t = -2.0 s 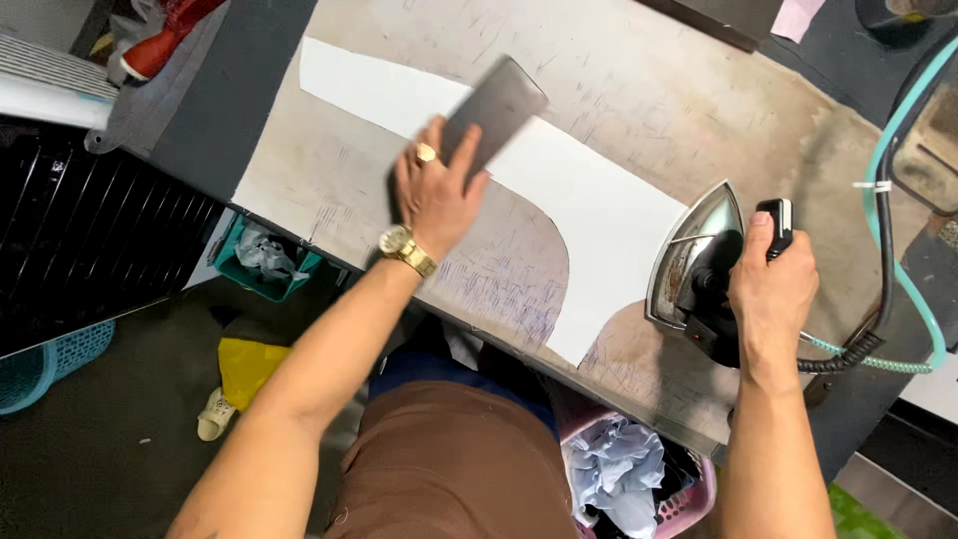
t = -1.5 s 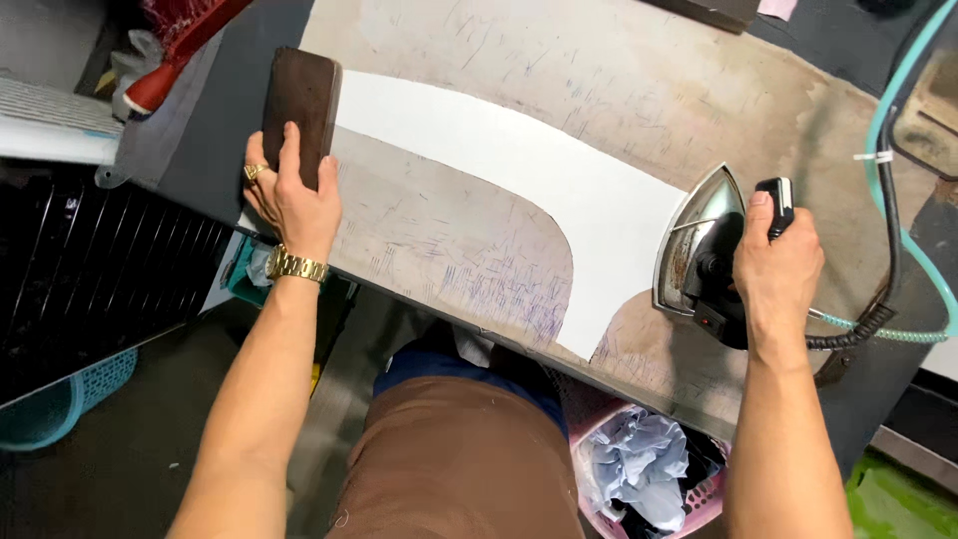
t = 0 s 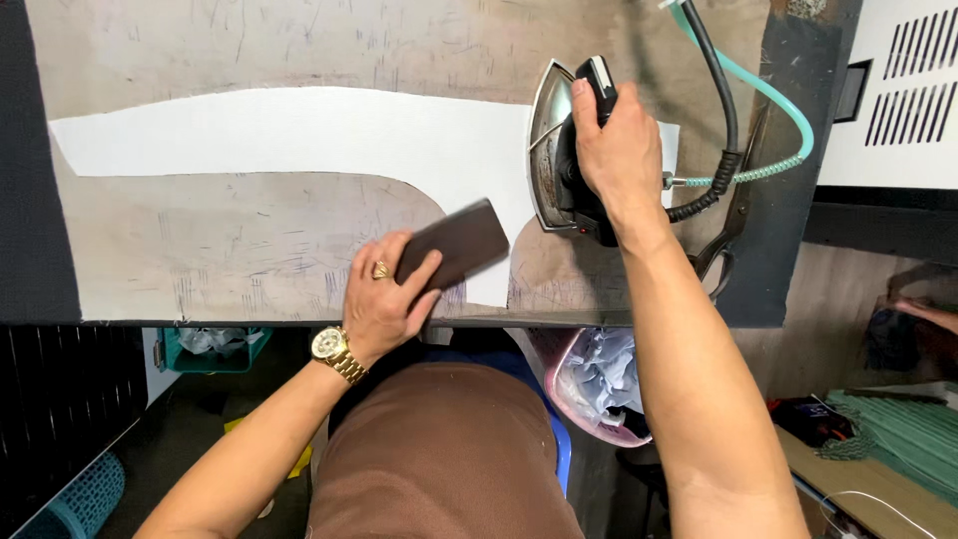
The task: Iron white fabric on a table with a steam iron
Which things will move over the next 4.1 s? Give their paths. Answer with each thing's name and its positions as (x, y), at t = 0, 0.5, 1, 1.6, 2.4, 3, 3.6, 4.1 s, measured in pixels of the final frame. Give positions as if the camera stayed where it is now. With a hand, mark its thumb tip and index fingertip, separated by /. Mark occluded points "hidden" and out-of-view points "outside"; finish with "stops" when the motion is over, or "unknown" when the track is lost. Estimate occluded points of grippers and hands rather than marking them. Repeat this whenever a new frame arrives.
steam iron with black handle: (576, 154) (575, 158) (572, 159) (575, 164) (614, 163) (618, 156) (617, 159) (615, 165)
dark rectangular pressing block: (446, 250) (482, 268) (466, 171) (479, 171) (471, 200) (538, 189) (547, 144) (367, 119)
left hand: (439, 289)/(438, 255) (470, 304)/(472, 273) (484, 220)/(459, 190) (502, 219)/(473, 188) (487, 254)/(462, 216) (551, 242)/(534, 200) (552, 206)/(540, 161) (371, 172)/(354, 123)
right hand: (577, 84)/(599, 110) (578, 87)/(592, 116) (580, 88)/(589, 111) (583, 90)/(587, 102) (631, 88)/(636, 117) (639, 91)/(642, 120) (642, 93)/(640, 116) (636, 90)/(655, 83)

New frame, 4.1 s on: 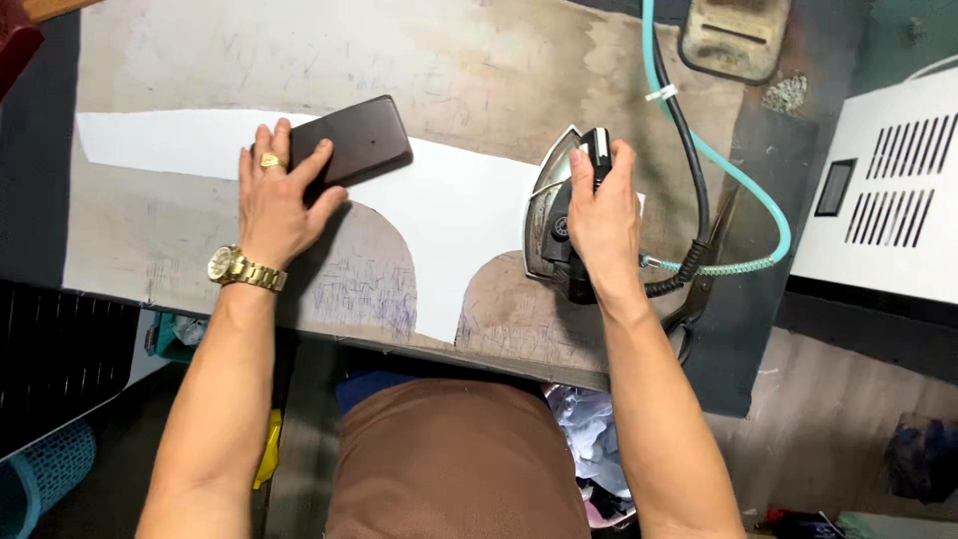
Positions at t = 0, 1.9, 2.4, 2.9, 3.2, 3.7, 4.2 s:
dark rectangular pressing block: (344, 145) (194, 122) (351, 167) (116, 137) (274, 161) (404, 228) (393, 270)
left hand: (341, 192)/(331, 147) (209, 155)/(186, 110) (364, 201)/(360, 156) (151, 171)/(106, 129) (285, 196)/(275, 154) (394, 254)/(422, 227) (379, 294)/(403, 267)

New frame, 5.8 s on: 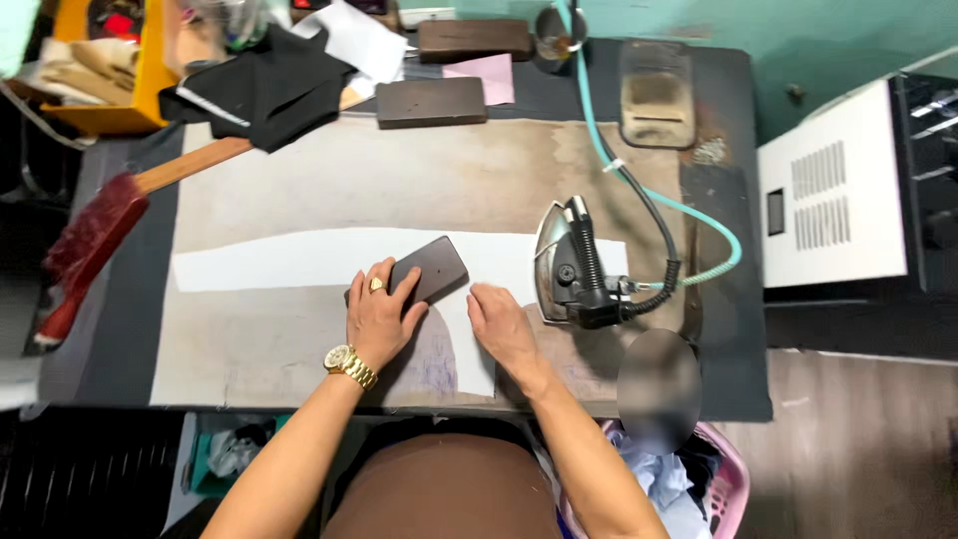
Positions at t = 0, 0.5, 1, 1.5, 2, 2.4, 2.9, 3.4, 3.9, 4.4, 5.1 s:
steam iron with black handle: (573, 266) (582, 261) (619, 262) (623, 262) (620, 268) (620, 266) (621, 267) (623, 271) (622, 262) stops
dark rectangular pressing block: (418, 277) (465, 271) (463, 274) (506, 250) (491, 282) (265, 248) (344, 272) (172, 260) (328, 251) (460, 289) (548, 276)
left hand: (425, 305)/(417, 272) (468, 299)/(467, 267) (462, 303)/(459, 270) (513, 284)/(503, 246) (496, 311)/(497, 273) (273, 279)/(270, 244) (354, 297)/(357, 261) (189, 289)/(175, 255) (339, 279)/(336, 245) (458, 317)/(471, 284) (552, 317)/(542, 274)
right hand: (467, 301)/(468, 300) (576, 214)/(596, 241) (630, 212)/(646, 238) (636, 211)/(648, 236) (626, 215)/(632, 240) (627, 216)/(630, 247) (634, 210)/(648, 241) (638, 211)/(645, 240) (636, 203)/(643, 234) (641, 207)/(653, 235) (629, 207)/(631, 234)

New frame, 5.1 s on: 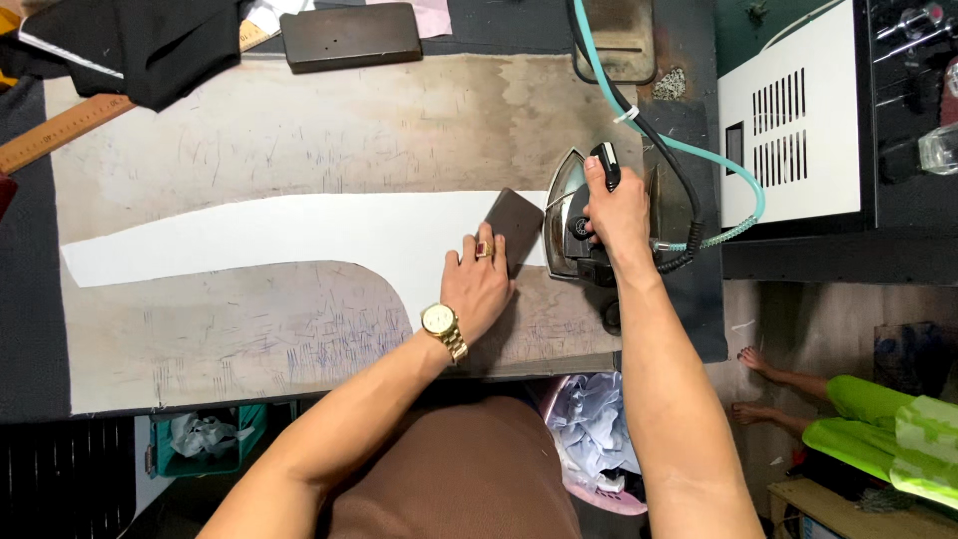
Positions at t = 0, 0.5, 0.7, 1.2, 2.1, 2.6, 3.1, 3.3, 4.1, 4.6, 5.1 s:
dark rectangular pressing block: (503, 240) (433, 208) (402, 249) (442, 268) (463, 214) (498, 225) (495, 208) (494, 229) (435, 212) (434, 238) (499, 236)
left hand: (510, 283)/(497, 237) (438, 249)/(427, 207) (405, 290)/(395, 251) (437, 300)/(439, 261) (468, 255)/(457, 213) (508, 262)/(493, 223) (507, 233)/(490, 202) (502, 257)/(487, 226) (448, 235)/(430, 206) (446, 262)/(429, 232) (505, 265)/(496, 232)
right hand: (586, 160)/(589, 188) (587, 161)/(589, 188) (586, 158)/(588, 189) (584, 161)/(585, 190) (586, 161)/(588, 189) (572, 180)/(586, 200) (592, 162)/(603, 183) stops

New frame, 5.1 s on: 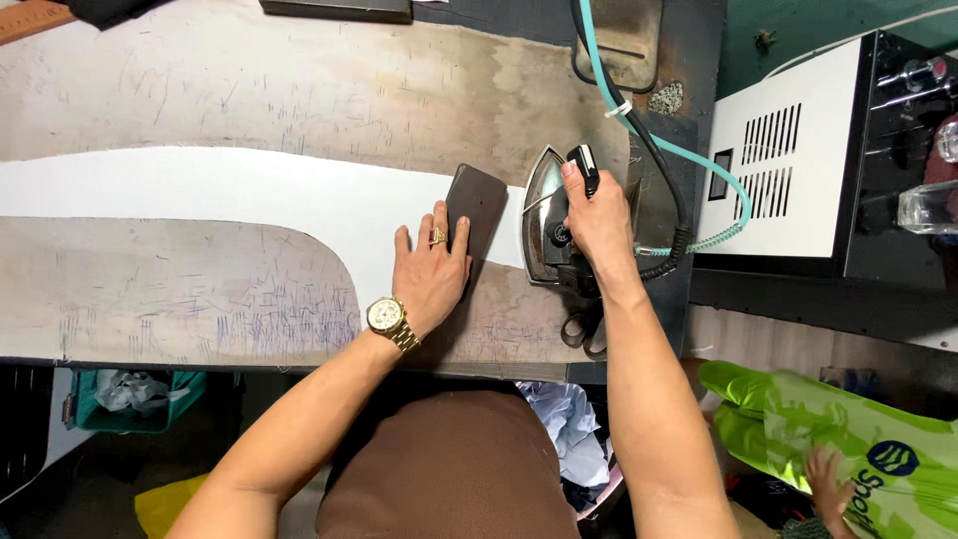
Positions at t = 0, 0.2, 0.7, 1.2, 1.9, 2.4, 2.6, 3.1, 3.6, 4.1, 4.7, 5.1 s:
steam iron with black handle: (560, 222) (560, 222) (558, 225) (556, 224) (554, 223) (554, 223) (551, 225) (609, 162) (612, 153) (612, 161) (622, 150) (622, 148)
dark rectangular pressing block: (467, 226) (471, 240) (478, 240) (488, 223) (498, 210) (316, 203) (370, 221) (547, 226) (548, 245) (346, 139) (353, 59) (353, 59)
long T-shaped white fabric piece: (322, 201) (322, 201) (322, 201) (322, 201) (322, 201) (322, 201) (322, 201) (322, 201) (322, 201) (322, 201) (343, 207) (340, 227)
left hand: (469, 258)/(465, 221) (471, 272)/(468, 235) (480, 271)/(475, 235) (492, 257)/(483, 224) (512, 247)/(492, 207) (354, 231)/(311, 201) (394, 258)/(366, 213) (558, 265)/(548, 213) (553, 282)/(549, 231) (323, 165)/(347, 127) (134, 236)/(129, 249) (76, 223)/(53, 241)
right hand: (569, 166)/(573, 194) (565, 164)/(570, 193) (567, 166)/(570, 191) (570, 169)/(572, 186) (573, 168)/(572, 188) (568, 170)/(569, 185) (571, 170)/(575, 186) (630, 101)/(633, 118) (631, 89)/(638, 111) (632, 90)/(642, 113) (597, 103)/(610, 110) (451, 238)/(459, 222)

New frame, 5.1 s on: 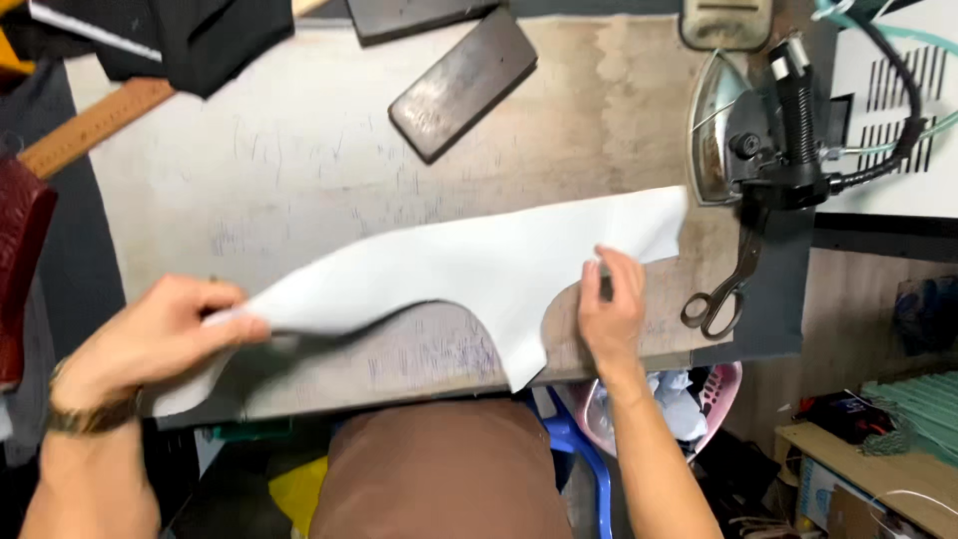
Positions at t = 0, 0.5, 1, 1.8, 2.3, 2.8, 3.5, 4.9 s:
steam iron with black handle: (756, 132) (756, 132) (756, 132) (756, 132) (756, 132) (756, 132) (756, 132) (533, 287)
long T-shaped white fabric piece: (464, 264) (296, 246) stops
small white fabric patch: hidden hidden outside (465, 228) (497, 242) (499, 240) (510, 241) (498, 231)
left hand: (266, 327)/(250, 346) (77, 258)/(40, 230) (276, 12)/outside (440, 221)/(438, 219) (478, 237)/(462, 247) (494, 255)/(489, 216) (495, 260)/(492, 219) (413, 252)/(418, 221)
right hand: (588, 266)/(593, 248) (410, 349)/(416, 325) (415, 337)/(418, 319) (478, 240)/(491, 219) (509, 254)/(523, 246) (516, 254)/(531, 248) (575, 261)/(576, 253) (502, 308)/(536, 292)

